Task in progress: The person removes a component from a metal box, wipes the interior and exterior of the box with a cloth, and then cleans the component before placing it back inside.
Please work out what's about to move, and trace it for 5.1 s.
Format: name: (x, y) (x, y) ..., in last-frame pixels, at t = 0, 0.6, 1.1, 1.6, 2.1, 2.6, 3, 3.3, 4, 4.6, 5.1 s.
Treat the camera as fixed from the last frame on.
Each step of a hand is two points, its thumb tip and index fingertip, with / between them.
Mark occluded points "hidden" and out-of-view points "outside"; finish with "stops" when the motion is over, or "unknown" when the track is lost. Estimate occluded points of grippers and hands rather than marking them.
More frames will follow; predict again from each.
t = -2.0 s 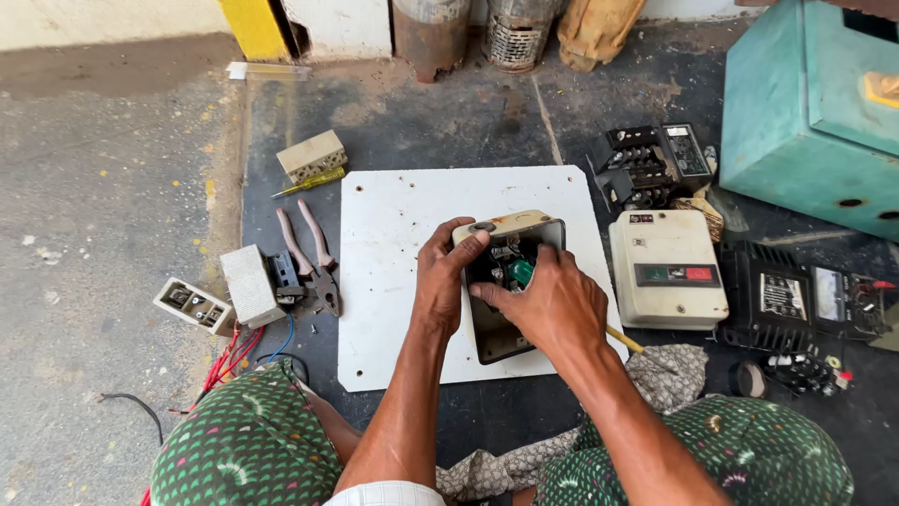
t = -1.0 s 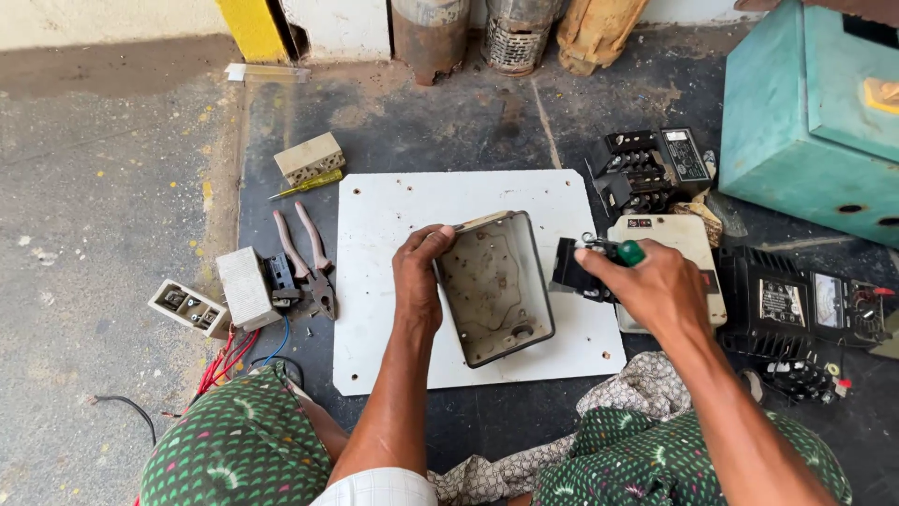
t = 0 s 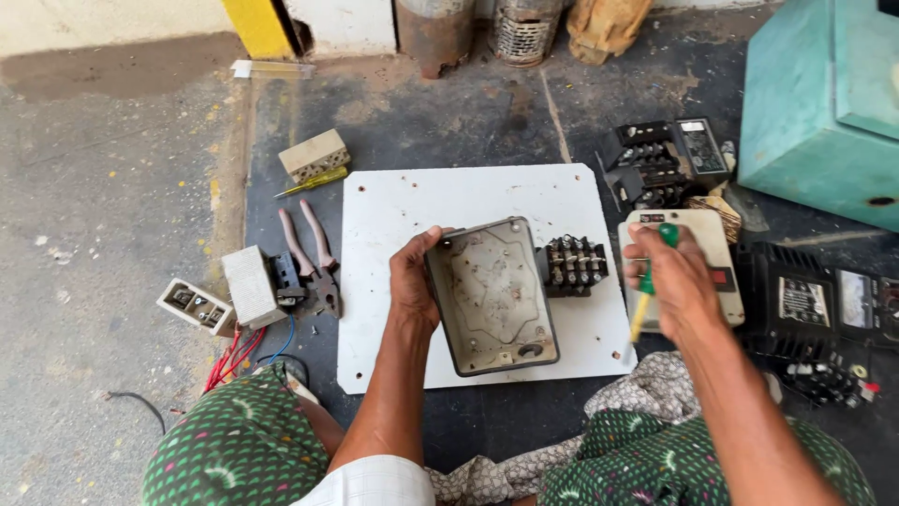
open beige metal box: (492, 297) (493, 305) (490, 297) (498, 305) (501, 311) (491, 309) (490, 304) (492, 290) (496, 286) (497, 286) (507, 272)
green-handled screwdriver: (648, 284) (608, 303) (619, 305) (619, 305) (619, 305) (619, 305) (619, 305) (619, 305) (619, 305) (619, 305) hidden
grey-white patterned cloth: (611, 408) (611, 408) (611, 408) (594, 436) outside (556, 399) (541, 385) (536, 379) (539, 378) (547, 380) (592, 380)
left hand: (432, 228)/(454, 232) (447, 233)/(460, 244) (462, 252)/(454, 242) (454, 308)/(438, 284) (452, 324)/(458, 297) (453, 313)/(438, 288) (456, 308)/(448, 286) (450, 301)/(438, 275) (452, 296)/(442, 271) (456, 299)/(437, 268) (463, 291)/(443, 233)
right hand: (635, 231)/(643, 236) (615, 261)/(636, 233) (644, 364)/(668, 367) (628, 376)/(633, 357) (659, 354)/(643, 366) (530, 256)/(525, 252) (484, 278)/(481, 260) (503, 330)/(472, 312) (498, 317)/(482, 304) (516, 319)/(510, 322) (669, 292)/(654, 259)

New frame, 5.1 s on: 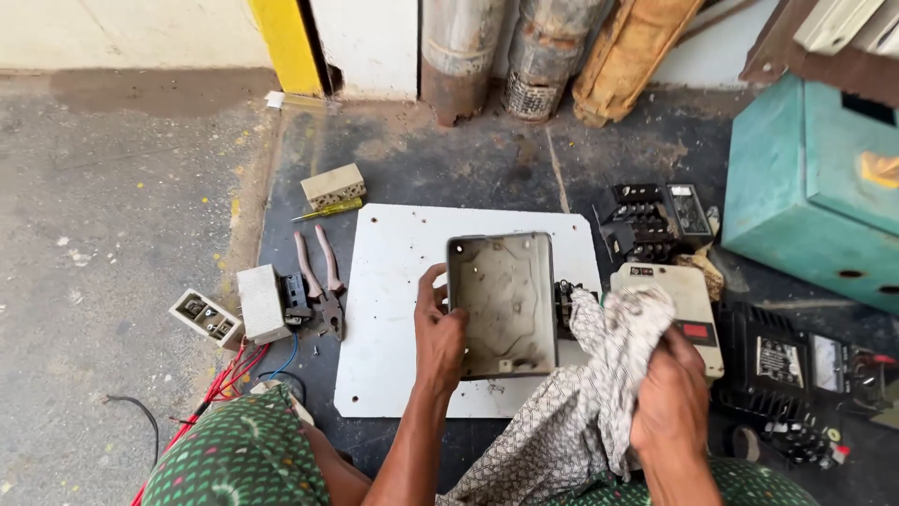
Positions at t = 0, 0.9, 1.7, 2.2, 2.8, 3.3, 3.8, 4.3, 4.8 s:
open beige metal box: (501, 305) (511, 317) (532, 325) (536, 334) (526, 329) (537, 332) (524, 330) (555, 367) (557, 371)
grey-white patterned cloth: (576, 401) (530, 433) (540, 448) (551, 451) (533, 460) (546, 448) (522, 442) (522, 463) (530, 458)
left hand: (461, 320)/(446, 265) (473, 304)/(467, 268) (488, 316)/(484, 272) (484, 320)/(495, 290) (475, 311)/(483, 285) (488, 323)/(492, 288) (480, 304)/(480, 267) (499, 323)/(510, 276) (511, 324)/(514, 282)
right hand: (644, 334)/(632, 304) (512, 333)/(505, 311) (506, 378)/(497, 372) (516, 399)/(508, 380) (538, 396)/(525, 361) (509, 391)/(510, 380) (543, 330)/(534, 316) (518, 344)/(520, 300) (519, 351)/(507, 326)

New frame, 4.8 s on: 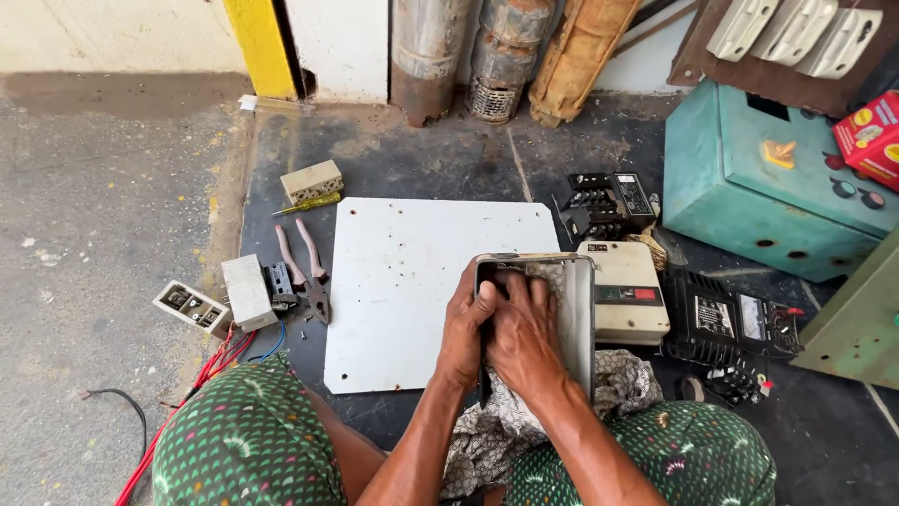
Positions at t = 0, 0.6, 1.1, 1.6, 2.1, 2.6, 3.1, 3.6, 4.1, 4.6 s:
left hand: (492, 283)/(491, 255) (488, 287)/(497, 258) (504, 294)/(502, 259) (497, 292)/(499, 260) (492, 283)/(497, 261) (500, 286)/(511, 269) (506, 293)/(512, 269) (505, 294)/(512, 270) (502, 297)/(508, 269) (501, 292)/(502, 264)
right hand: (498, 321)/(486, 299) (499, 303)/(498, 287) (510, 320)/(522, 278) (524, 316)/(522, 303) (511, 334)/(526, 276) (507, 335)/(507, 292) (506, 336)/(505, 307) (508, 342)/(508, 299) (518, 354)/(503, 332) (523, 347)/(509, 317)

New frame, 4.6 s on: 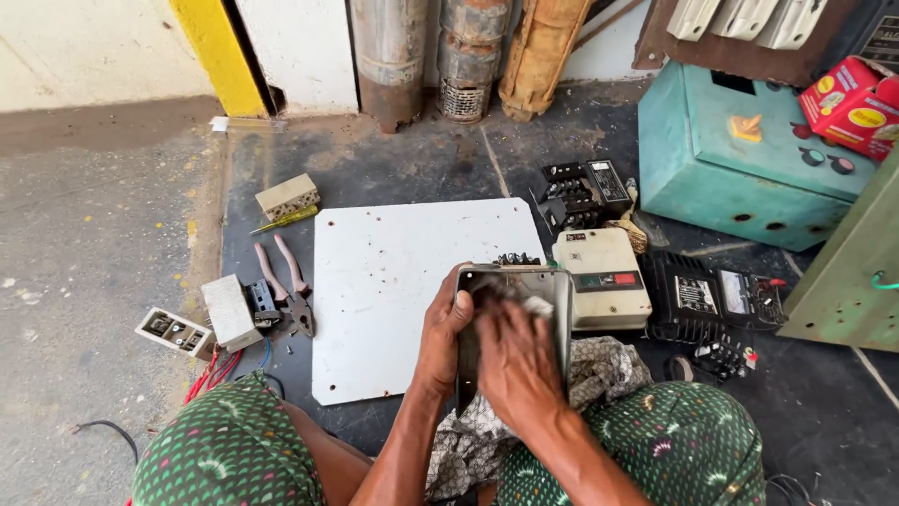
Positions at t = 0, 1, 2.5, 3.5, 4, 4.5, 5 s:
open beige metal box: (514, 335) (506, 331) (501, 312) (504, 321) (511, 321) (500, 306) (501, 295)
grey-white patterned cloth: (485, 420) (474, 424) (484, 405) (481, 411) (493, 405) (493, 391) (493, 378)
left hand: (466, 291)/(472, 262) (457, 294)/(464, 262) (461, 280)/(455, 254) (457, 282)/(467, 263) (477, 277)/(474, 260) (457, 261)/(471, 256) (448, 253)/(475, 250)
right hand: (500, 343)/(484, 315) (492, 366)/(480, 360) (494, 346)/(513, 297) (483, 344)/(490, 291) (483, 338)/(476, 296) (486, 322)/(478, 287) (487, 314)/(494, 260)

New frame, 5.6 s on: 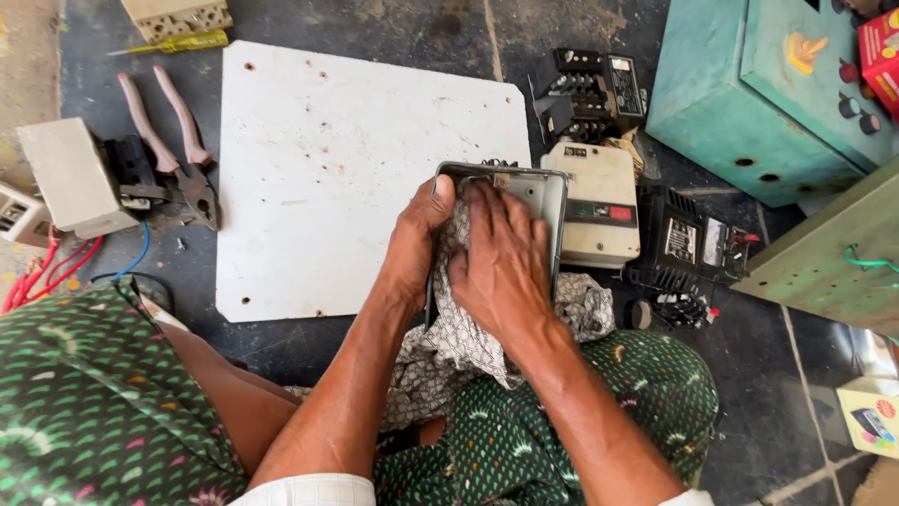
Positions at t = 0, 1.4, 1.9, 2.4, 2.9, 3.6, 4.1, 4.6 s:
open beige metal box: (497, 245) (514, 241) (505, 236) (505, 245) (512, 251) (515, 254) (516, 255) (494, 239)
grey-white patterned cloth: (464, 342) (471, 339) (481, 328) (471, 336) (468, 355) (460, 356) (465, 353) (469, 333)
left hand: (445, 175)/(460, 171) (476, 183)/(475, 164) (454, 175)/(465, 164) (461, 182)/(471, 169) (465, 186)/(478, 176) (468, 188)/(485, 178) (466, 189)/(489, 189) (452, 183)/(452, 162)
right hand: (470, 255)/(478, 188) (467, 254)/(475, 219) (507, 246)/(492, 215) (487, 256)/(510, 194) (472, 274)/(474, 235) (467, 262)/(471, 222) (471, 264)/(481, 196) (509, 274)/(503, 240)

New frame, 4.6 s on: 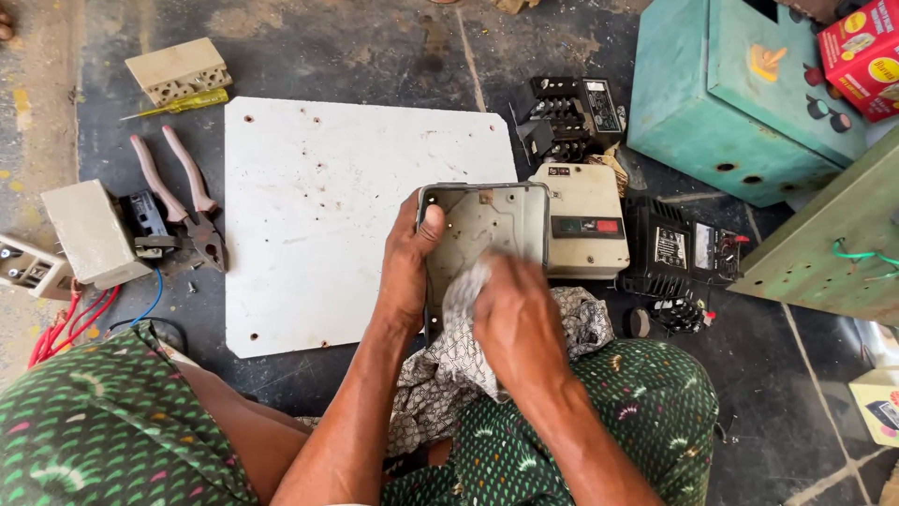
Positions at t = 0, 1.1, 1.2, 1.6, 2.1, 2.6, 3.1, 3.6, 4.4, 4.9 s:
open beige metal box: (482, 257) (473, 256) (478, 262) (494, 265) (495, 259) (501, 262) stops
grey-white patterned cloth: (464, 349) (449, 363) (448, 377) (467, 367) (466, 362) (469, 364) stops
left hand: (438, 208)/(438, 186) (429, 212)/(437, 192) (430, 210)/(446, 198) (449, 209)/(455, 185) (451, 207)/(449, 180) (450, 205)/(457, 183) (456, 209)/(465, 186) (468, 214)/(455, 186) (479, 219)/(465, 189) (478, 222)/(462, 190)
right hand: (499, 289)/(491, 257) (452, 284)/(467, 212) (449, 290)/(454, 221) (466, 282)/(477, 218) (474, 284)/(482, 211) (465, 278)/(468, 214) (463, 279)/(480, 223) (479, 296)/(497, 238) (471, 294)/(509, 235) (471, 311)/(506, 243)

